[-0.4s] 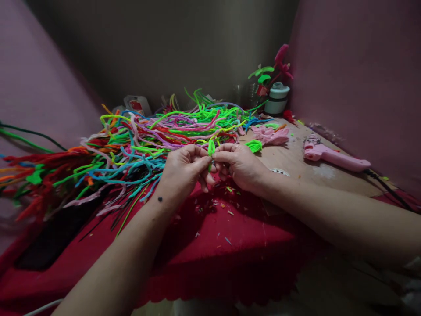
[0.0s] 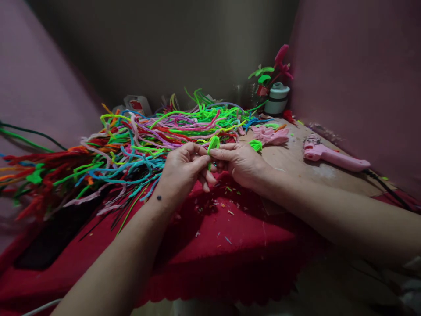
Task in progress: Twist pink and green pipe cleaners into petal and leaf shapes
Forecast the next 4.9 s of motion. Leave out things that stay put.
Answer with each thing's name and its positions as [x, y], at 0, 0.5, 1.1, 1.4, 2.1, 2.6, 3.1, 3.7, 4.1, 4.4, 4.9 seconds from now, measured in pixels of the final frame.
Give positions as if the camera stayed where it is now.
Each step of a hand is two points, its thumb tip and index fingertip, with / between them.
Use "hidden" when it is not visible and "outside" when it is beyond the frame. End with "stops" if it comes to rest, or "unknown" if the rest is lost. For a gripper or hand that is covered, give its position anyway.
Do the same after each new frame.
green pipe cleaner leaf: [213, 147] [211, 147] [213, 152] [208, 158] [208, 154] [214, 147] [213, 149] [213, 150] [215, 147] [212, 149] [211, 151]
left hand: [217, 158]/[209, 157] [217, 159]/[208, 157] [217, 165]/[206, 160] [209, 156]/[207, 151] [211, 155]/[208, 162] [207, 150]/[208, 149] [213, 157]/[210, 161] [205, 160]/[207, 163] [207, 158]/[208, 162] [206, 153]/[200, 155] [215, 158]/[206, 159]
right hand: [209, 152]/[215, 159] [211, 147]/[213, 154] [206, 158]/[214, 160] [204, 168]/[209, 172] [206, 161]/[218, 173] [208, 158]/[209, 159] [208, 154]/[207, 156] [210, 156]/[217, 166] [213, 159]/[220, 165] [207, 157]/[213, 162] [204, 159]/[213, 167]

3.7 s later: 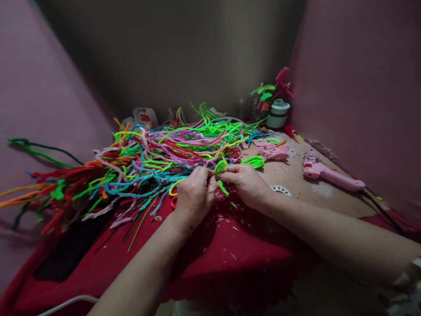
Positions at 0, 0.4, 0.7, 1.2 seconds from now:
left hand: [213, 178]/[213, 180] [215, 177]/[215, 180] [214, 174]/[208, 174] [222, 179]/[214, 178]

